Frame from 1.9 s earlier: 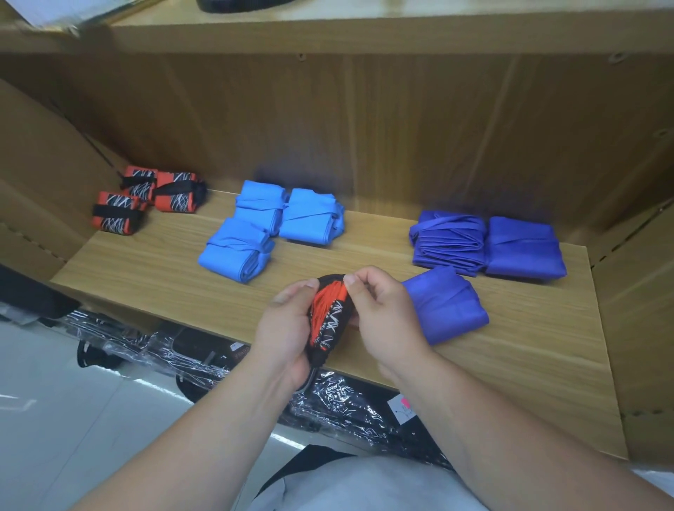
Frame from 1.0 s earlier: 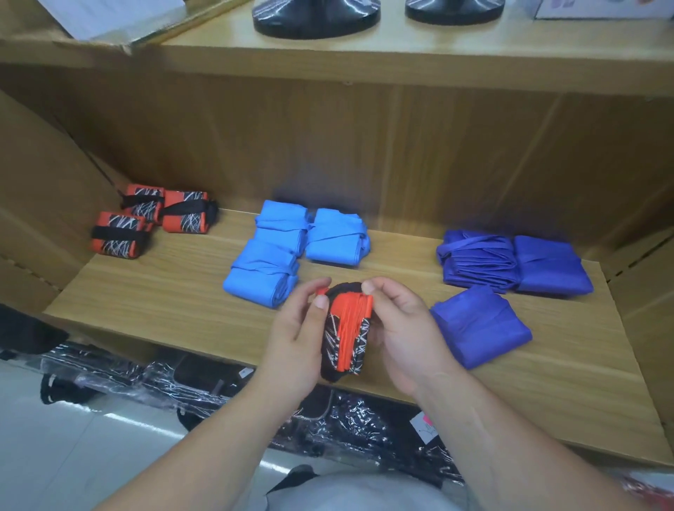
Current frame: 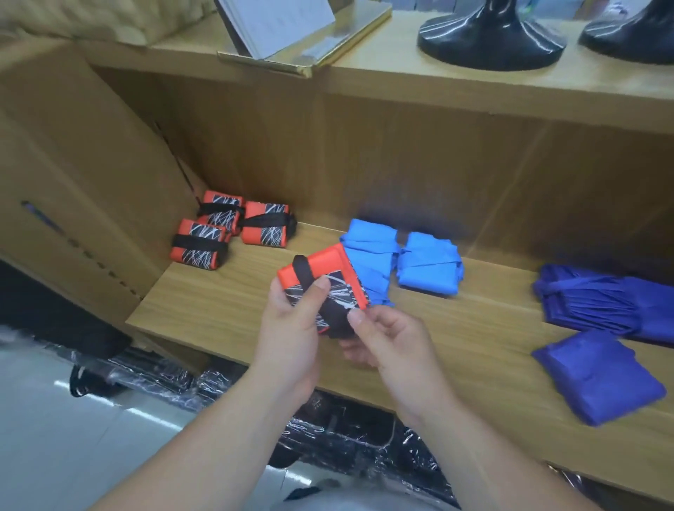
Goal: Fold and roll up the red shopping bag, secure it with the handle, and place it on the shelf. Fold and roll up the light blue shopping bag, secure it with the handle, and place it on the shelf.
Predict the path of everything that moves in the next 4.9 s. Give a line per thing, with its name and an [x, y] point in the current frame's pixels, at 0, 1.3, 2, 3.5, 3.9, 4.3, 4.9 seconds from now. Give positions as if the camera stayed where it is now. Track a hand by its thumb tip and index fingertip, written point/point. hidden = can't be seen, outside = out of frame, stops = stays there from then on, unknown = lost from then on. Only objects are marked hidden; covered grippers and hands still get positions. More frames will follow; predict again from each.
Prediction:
red shopping bag with black handles: [323, 291] [283, 284] [280, 273] hidden hidden hidden hidden
left hand: [331, 281]/[322, 272] [205, 262]/[208, 244] [200, 280]/[213, 245] outside outside outside outside
right hand: [349, 317]/[344, 323] [270, 264]/[268, 274] [246, 277]/[243, 254] outside outside outside outside

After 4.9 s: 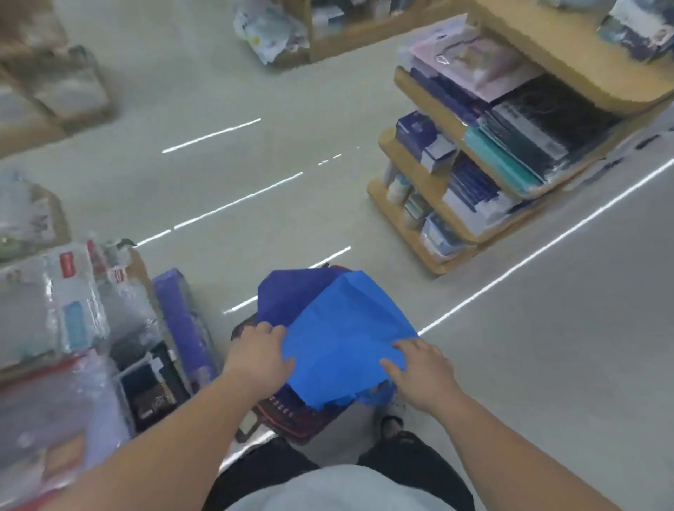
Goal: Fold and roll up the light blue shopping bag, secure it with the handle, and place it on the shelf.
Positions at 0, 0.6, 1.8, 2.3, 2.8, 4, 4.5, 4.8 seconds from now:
light blue shopping bag: [345, 339] [343, 341] [323, 342] [284, 369] outside hidden hidden hidden
left hand: [296, 355]/[284, 330] [300, 376]/[281, 372] [216, 395]/[226, 393] outside unknown
right hand: [384, 358]/[394, 341] [373, 317]/[381, 299] [408, 275]/[404, 293] [351, 239]/[339, 244] outside unknown

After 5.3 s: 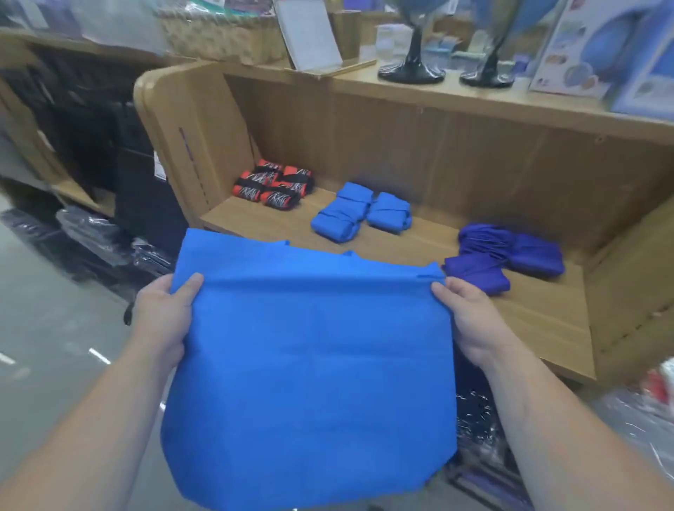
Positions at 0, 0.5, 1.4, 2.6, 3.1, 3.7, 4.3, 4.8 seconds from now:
light blue shopping bag: [313, 371] [381, 253] [369, 226] [365, 239] [356, 238] [359, 225] [373, 198] [369, 207]
left hand: [200, 273]/[207, 275] [284, 147]/[288, 161] [398, 158]/[395, 147] [376, 242]/[386, 226] [364, 239]/[368, 221] [389, 317]/[407, 261] [385, 194]/[399, 207] [368, 190]/[358, 216]
right hand: [428, 284]/[421, 291] [502, 207]/[497, 185] [451, 188]/[446, 196] [448, 205]/[458, 213] [432, 219]/[435, 237] [429, 245]/[434, 267] [433, 212]/[435, 217] [430, 231]/[434, 233]

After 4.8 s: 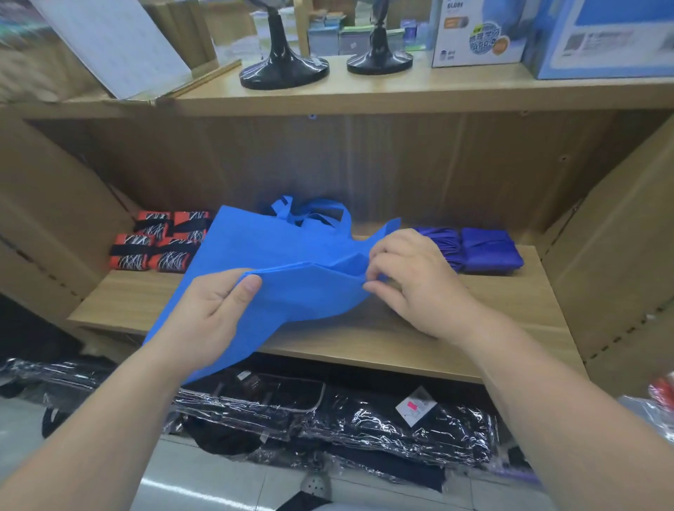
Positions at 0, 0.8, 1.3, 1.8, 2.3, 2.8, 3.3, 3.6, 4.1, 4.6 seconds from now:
light blue shopping bag: [272, 282] [276, 286] [298, 294] [303, 284] [296, 270] [292, 276] [298, 278] [297, 278] [286, 283] [281, 288]
left hand: [258, 268]/[258, 308] [323, 322]/[323, 311] [301, 408]/[312, 356] [255, 374]/[268, 333] [204, 322]/[200, 335] [211, 304]/[201, 307] [220, 304]/[217, 304] [208, 329]/[220, 315] [202, 326]/[208, 314] [194, 303]/[193, 292]
right hand: [364, 283]/[371, 282] [409, 263]/[396, 256] [369, 354]/[375, 324] [357, 387]/[347, 329] [375, 344]/[387, 352] [368, 326]/[374, 321] [385, 337]/[382, 327] [374, 336]/[376, 329] [368, 368]/[360, 348] [366, 327]/[371, 327]

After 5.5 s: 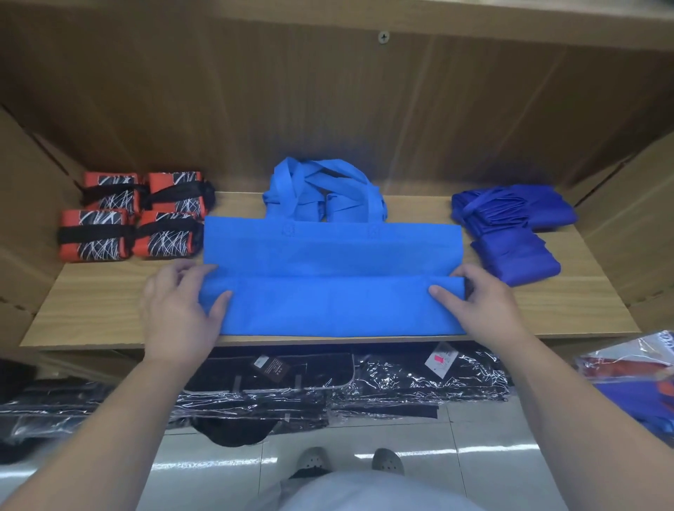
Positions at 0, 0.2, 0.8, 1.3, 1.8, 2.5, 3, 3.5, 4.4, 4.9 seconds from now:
light blue shopping bag: [334, 278] [338, 285] [342, 288] [348, 303] [346, 308] [342, 312] [344, 305] [333, 284] [387, 291] [386, 297]
left hand: [222, 297]/[210, 275] [233, 301]/[236, 300] [235, 328]/[242, 301] [235, 286]/[232, 297] [240, 291]/[208, 283] [247, 306]/[221, 313] [252, 284]/[261, 278] [208, 253]/[226, 252] [419, 303]/[412, 278] [442, 347]/[415, 282]
right hand: [430, 290]/[449, 287] [434, 297]/[457, 275] [446, 343]/[437, 300] [457, 287]/[460, 290] [445, 289]/[476, 271] [348, 348]/[331, 306] [345, 351]/[336, 297] [394, 330]/[371, 279] [456, 296]/[439, 279] [437, 342]/[432, 280]

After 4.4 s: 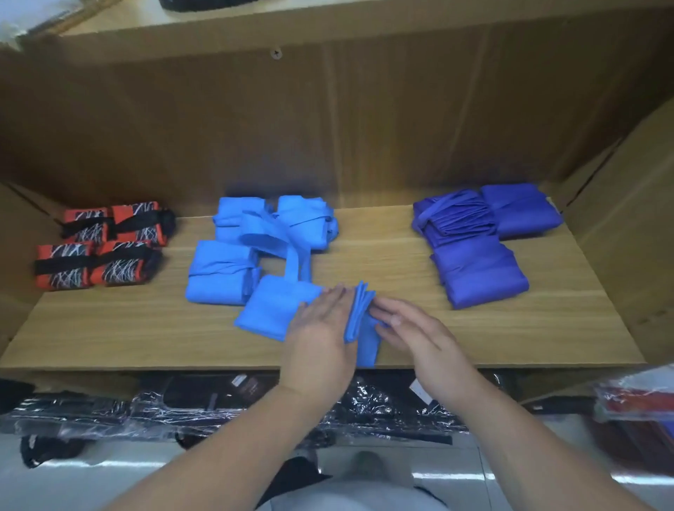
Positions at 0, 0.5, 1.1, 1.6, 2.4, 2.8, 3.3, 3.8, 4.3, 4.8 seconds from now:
light blue shopping bag: [311, 315] [316, 321] [323, 317] [321, 313] [341, 336] [331, 334] [327, 327] [328, 324] [330, 328] [328, 342]
left hand: [345, 328]/[350, 299] [372, 378]/[352, 304] [370, 392]/[366, 316] [348, 347]/[339, 321] [334, 328]/[341, 332] [319, 325]/[323, 310] [313, 298]/[305, 298] [316, 295]/[319, 293] [321, 313]/[305, 286] [318, 307]/[315, 308]
right hand: [386, 320]/[368, 301] [372, 372]/[372, 300] [375, 368]/[368, 305] [364, 381]/[362, 320] [345, 348]/[341, 310] [343, 333]/[347, 320] [330, 302]/[362, 310] [328, 297]/[343, 287] [329, 317]/[350, 305] [328, 292]/[334, 303]

